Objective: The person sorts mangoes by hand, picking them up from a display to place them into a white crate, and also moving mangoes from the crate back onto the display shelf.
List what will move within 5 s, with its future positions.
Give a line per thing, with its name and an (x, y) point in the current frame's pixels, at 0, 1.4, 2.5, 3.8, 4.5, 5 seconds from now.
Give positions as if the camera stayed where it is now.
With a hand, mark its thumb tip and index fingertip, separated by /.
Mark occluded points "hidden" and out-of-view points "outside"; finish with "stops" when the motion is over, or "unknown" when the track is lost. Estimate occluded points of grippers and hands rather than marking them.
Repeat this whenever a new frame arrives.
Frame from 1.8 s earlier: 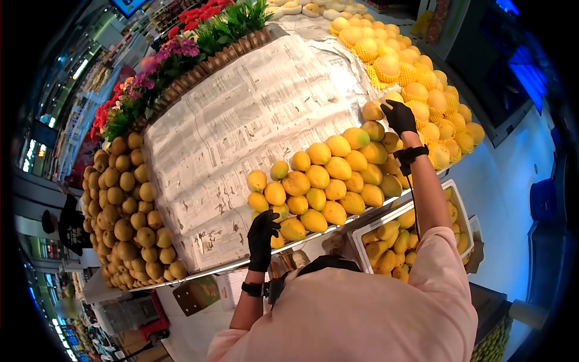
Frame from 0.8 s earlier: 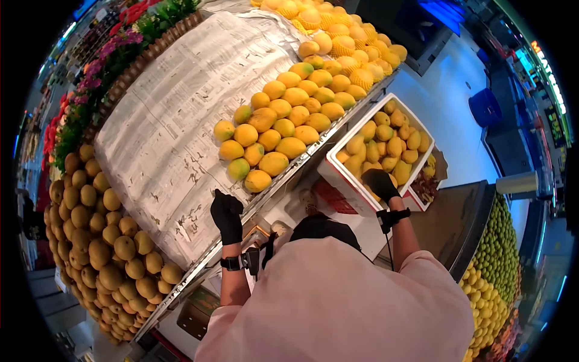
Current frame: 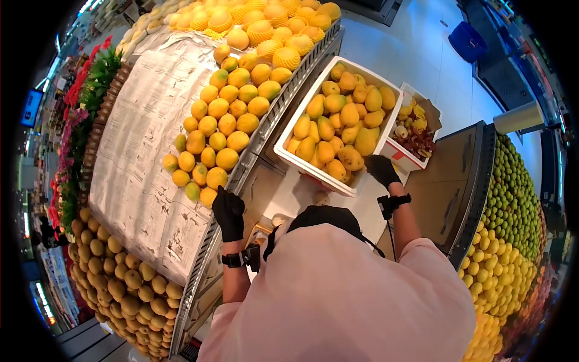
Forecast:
yellow mango with green patch: (374, 100) (374, 100) (370, 94) (324, 139) (279, 153) (288, 156)
left hand: (219, 188)/(225, 204) (258, 202)/(265, 203) (259, 203)/(259, 197) (323, 163)/(308, 141) (306, 171)/(294, 155) (305, 170)/(280, 148)
right hand: (365, 164)/(368, 166) (366, 144)/(366, 141) (363, 103)/(377, 93) (332, 151)/(318, 129) (307, 144)/(294, 136) (293, 166)/(283, 145)

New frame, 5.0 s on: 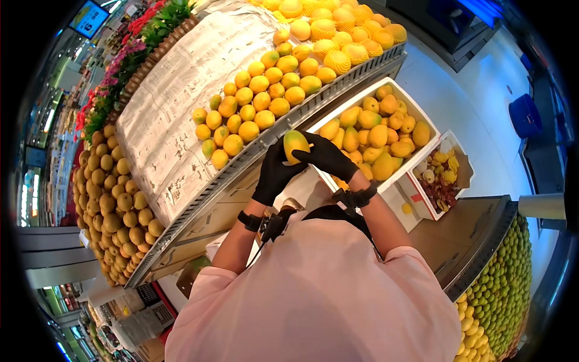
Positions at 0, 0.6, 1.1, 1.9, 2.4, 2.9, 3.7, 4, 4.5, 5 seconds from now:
yellow mango with green patch: (296, 146) (300, 162) (285, 163) (220, 178) (195, 171) (200, 171) (202, 170) (203, 169) stops
left hand: (305, 164)/(292, 136) (311, 171)/(302, 148) (293, 179)/(275, 150) (228, 185)/(219, 167) (199, 187)/(187, 174) (202, 181)/(196, 171) (203, 178)/(195, 165) (206, 172)/(200, 163) (197, 159)/(197, 157) (225, 146)/(227, 153)
right hand: (294, 155)/(296, 135) (311, 178)/(300, 144) (288, 172)/(284, 148) (221, 181)/(225, 168) (193, 175)/(201, 165) (201, 176)/(203, 164) (227, 158)/(230, 154) (242, 154)/(249, 158) (290, 163)/(300, 170) (343, 185)/(347, 184)

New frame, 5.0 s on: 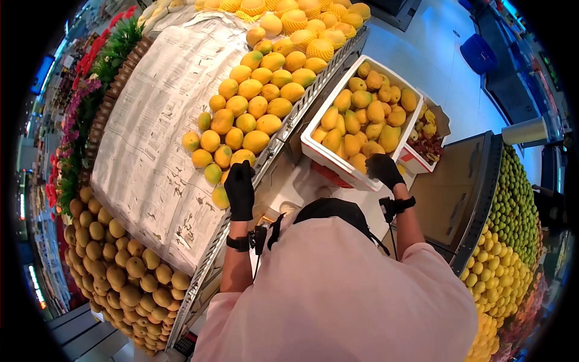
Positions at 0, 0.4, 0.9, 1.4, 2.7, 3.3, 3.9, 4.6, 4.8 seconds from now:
yellow mango with dark blemishes: (373, 151) (373, 151) (373, 151) (371, 151) (330, 126) (316, 134) (300, 139) (273, 164) (279, 159)
left hand: (246, 164)/(249, 171) (271, 163)/(275, 170) (281, 174)/(288, 185) (289, 176)/(294, 180) (329, 146)/(314, 134) (328, 156)/(303, 140) (311, 158)/(291, 146) (301, 171)/(286, 157) (294, 171)/(270, 154)
right hand: (367, 166)/(369, 164) (386, 159)/(386, 160) (392, 148)/(391, 151) (376, 157)/(378, 140) (349, 126)/(330, 123) (333, 148)/(317, 130) (318, 161)/(311, 126) (321, 160)/(307, 138) (315, 167)/(304, 151)

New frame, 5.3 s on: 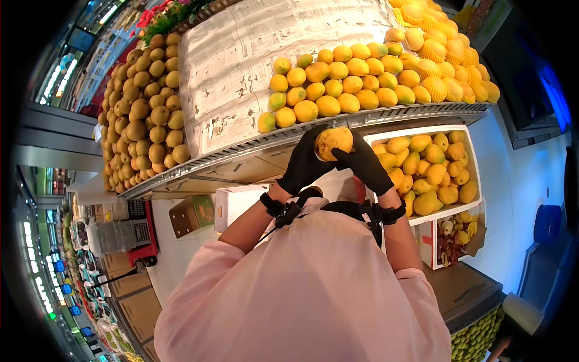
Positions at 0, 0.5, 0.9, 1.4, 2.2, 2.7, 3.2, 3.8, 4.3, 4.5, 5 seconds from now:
yellow mango with dark blemishes: (334, 143) (303, 137) (265, 111) (237, 105) (248, 126) (254, 130) (250, 127) stops
left hand: (338, 164)/(324, 128) (306, 155)/(294, 123) (260, 121)/(257, 104) (227, 102)/(234, 102) (243, 114)/(246, 126) (248, 123)/(248, 123) (244, 102)/(246, 105) (295, 99)/(292, 111) (321, 105)/(323, 118) (323, 114)/(327, 125) (324, 125)/(328, 136)
right hand: (334, 152)/(338, 133) (305, 145)/(306, 131) (274, 113)/(275, 113) (244, 113)/(247, 99) (249, 126)/(256, 120) (279, 113)/(278, 107) (321, 120)/(322, 129) (384, 164)/(381, 172) (419, 188)/(422, 189) (430, 179)/(440, 184) (432, 169)/(447, 173)

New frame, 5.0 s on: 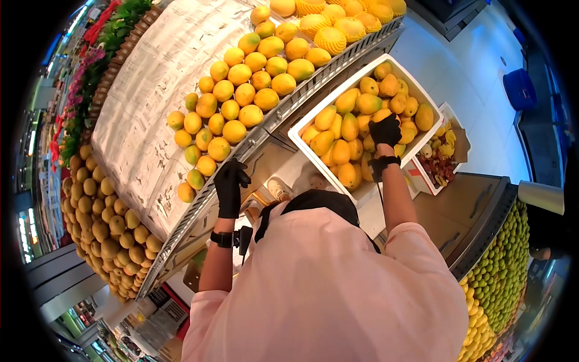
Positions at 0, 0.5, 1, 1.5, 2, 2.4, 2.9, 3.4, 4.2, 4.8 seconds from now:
golden yellow mango: (382, 118) (329, 116) (299, 126) (277, 127) (257, 144) (234, 160) (231, 194) (180, 175) (182, 169) (183, 168)
left hand: (234, 162)/(245, 168) (272, 151)/(273, 146) (289, 148)/(276, 127) (271, 143)/(261, 132) (273, 169)/(264, 150) (260, 178)/(249, 162) (219, 197)/(224, 182) (163, 189)/(167, 184) (177, 176)/(178, 165) (178, 172)/(177, 162)
right hand: (372, 122)/(390, 116) (335, 129)/(327, 112) (302, 141)/(296, 114) (285, 148)/(291, 109) (295, 153)/(287, 125) (283, 153)/(276, 139) (225, 193)/(225, 180) (175, 183)/(178, 166) (176, 172)/(177, 163) (185, 161)/(186, 156)

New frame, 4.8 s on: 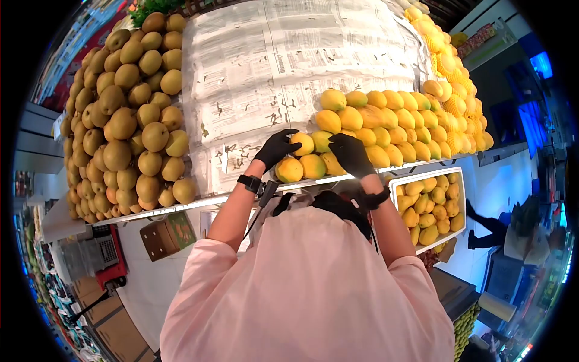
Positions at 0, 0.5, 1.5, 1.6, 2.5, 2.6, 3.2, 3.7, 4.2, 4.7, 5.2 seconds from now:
large yellow mango: (428, 235) (428, 235) (428, 235) (428, 235) (431, 231) (431, 230) (446, 211) (430, 196) (425, 190) (411, 196) (411, 198)
left hand: (300, 145)/(298, 133) (292, 130)/(291, 125) (378, 178)/(378, 183) (381, 181)/(379, 187) (382, 200)/(382, 206) (383, 199)/(382, 205) (394, 196)/(394, 200) (421, 206)/(420, 189) (426, 211)/(422, 184) (420, 218)/(421, 203) (422, 221)/(421, 199)
right hand: (332, 147)/(332, 142) (387, 185)/(386, 184) (420, 236)/(419, 234) (427, 239)/(426, 238) (426, 232)/(434, 237) (425, 232)/(433, 236) (450, 216)/(447, 208) (443, 208)/(431, 192) (429, 203)/(427, 184) (435, 207)/(433, 187) (432, 205)/(428, 190)

